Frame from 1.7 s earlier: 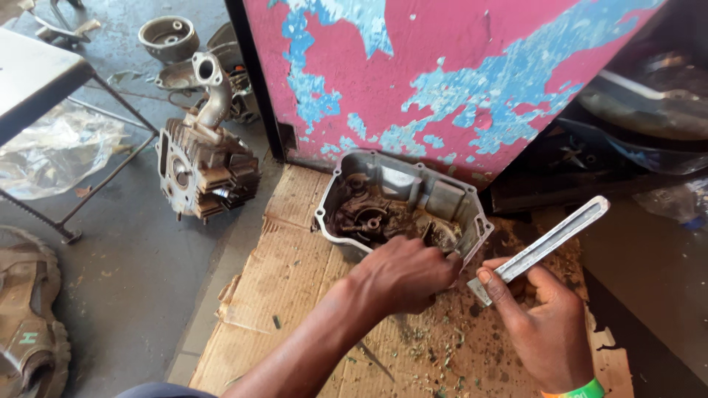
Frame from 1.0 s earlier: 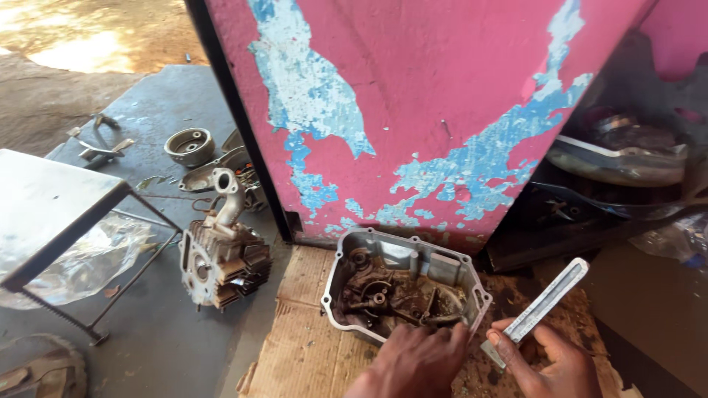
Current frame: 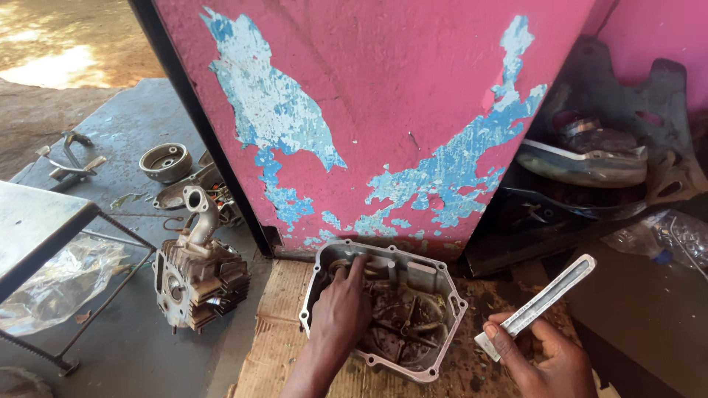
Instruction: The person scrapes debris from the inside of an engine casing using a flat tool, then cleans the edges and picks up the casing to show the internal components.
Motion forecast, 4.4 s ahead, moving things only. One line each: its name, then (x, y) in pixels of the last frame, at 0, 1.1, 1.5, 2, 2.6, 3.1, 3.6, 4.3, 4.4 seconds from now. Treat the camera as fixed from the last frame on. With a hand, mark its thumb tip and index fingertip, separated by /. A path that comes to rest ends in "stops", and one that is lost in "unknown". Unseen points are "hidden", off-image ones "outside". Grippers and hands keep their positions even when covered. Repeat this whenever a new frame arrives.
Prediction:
black and silver engine casing: (384, 310) (384, 313) (378, 308) (427, 317) (463, 336) (469, 364) (461, 366) (503, 381) (491, 381)
flat metal scraper: (535, 307) (525, 312) (540, 310) (584, 304) (590, 321) (594, 334) (581, 351) hidden hidden
left hand: (357, 296)/(361, 257) (359, 306)/(365, 268) (453, 368)/(434, 343) (405, 283)/(390, 286) (348, 292)/(362, 297) (361, 317)/(376, 322) (368, 314)/(394, 333) (353, 244)/(397, 244) (330, 232)/(377, 225)
right hand: (490, 327)/(494, 326) (485, 331)/(488, 331) (497, 328)/(500, 323) (553, 305)/(535, 311) (574, 331)/(563, 314) (598, 327)/(581, 338) (581, 339)/(570, 344) (638, 318)/(599, 321) (640, 325)/(601, 325)

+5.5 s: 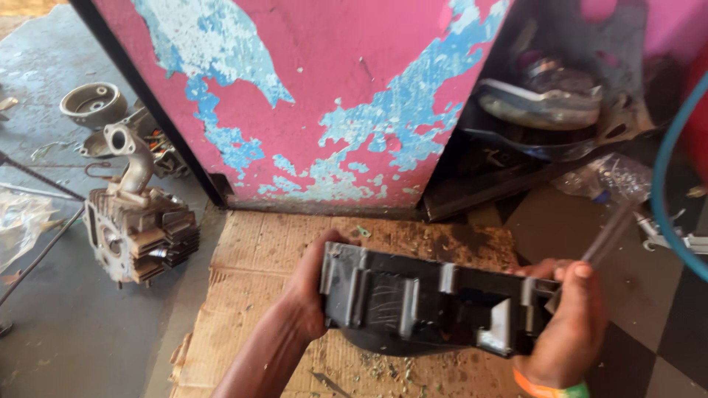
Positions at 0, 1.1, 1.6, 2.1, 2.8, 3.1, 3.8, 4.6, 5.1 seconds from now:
black and silver engine casing: (434, 303) (443, 287) (424, 300) (422, 288) (418, 264) (420, 279) (414, 277) (368, 256) (348, 237)
flat metal scraper: (597, 252) (636, 353) (531, 256) (530, 251) (529, 246) hidden hidden hidden hidden
left hand: (350, 234)/(363, 247) (327, 210)/(355, 179) (349, 235)/(361, 250) (385, 251)/(377, 230) (350, 204)/(357, 216) (339, 225)/(360, 231) (341, 199)/(358, 228) (319, 179)/(344, 191) (366, 211)/(352, 176)
right hand: (590, 270)/(559, 275) (680, 337)/(604, 319) (534, 248)/(519, 258) (539, 237)/(528, 240) (529, 235)/(508, 233) (523, 239)/(497, 238) (510, 266)/(493, 262) (489, 236)/(485, 248) (478, 239)/(479, 253)

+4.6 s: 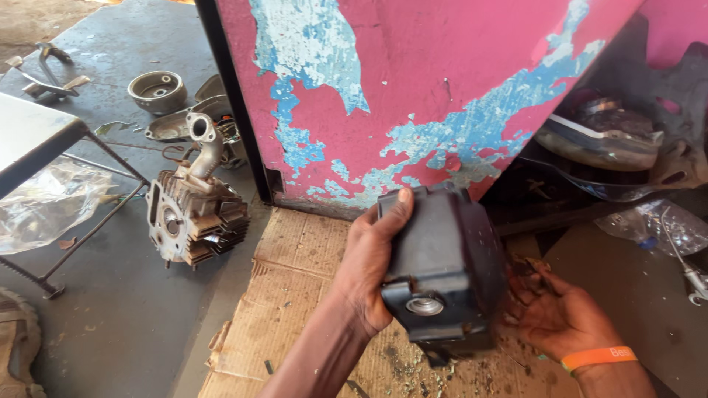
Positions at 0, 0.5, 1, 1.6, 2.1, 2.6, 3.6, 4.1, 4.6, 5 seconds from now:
black and silver engine casing: (440, 271) (423, 250) (411, 286) (425, 292) (414, 286) (417, 288) (414, 279) (410, 282) (407, 290) (403, 286)
flat metal scraper: hidden hidden (535, 277) (574, 249) (541, 261) (541, 259) (537, 284) (544, 289) (534, 309) (531, 273)
left hand: (405, 190)/(421, 204) (451, 227)/(432, 192) (460, 353)/(500, 293) (377, 257)/(368, 249) (438, 301)/(414, 238) (402, 253)/(379, 209) (469, 365)/(473, 268) (465, 360)/(468, 268) (470, 358)/(467, 266) (492, 352)/(460, 262)
right hand: (538, 268)/(534, 279) (527, 269)/(529, 283) (539, 265)/(538, 278) (539, 257)/(533, 250) (501, 294)/(502, 280) (502, 292)/(501, 282) (499, 316)/(504, 306) (500, 311)/(503, 303) (496, 322)/(500, 312) (496, 313)/(499, 302)

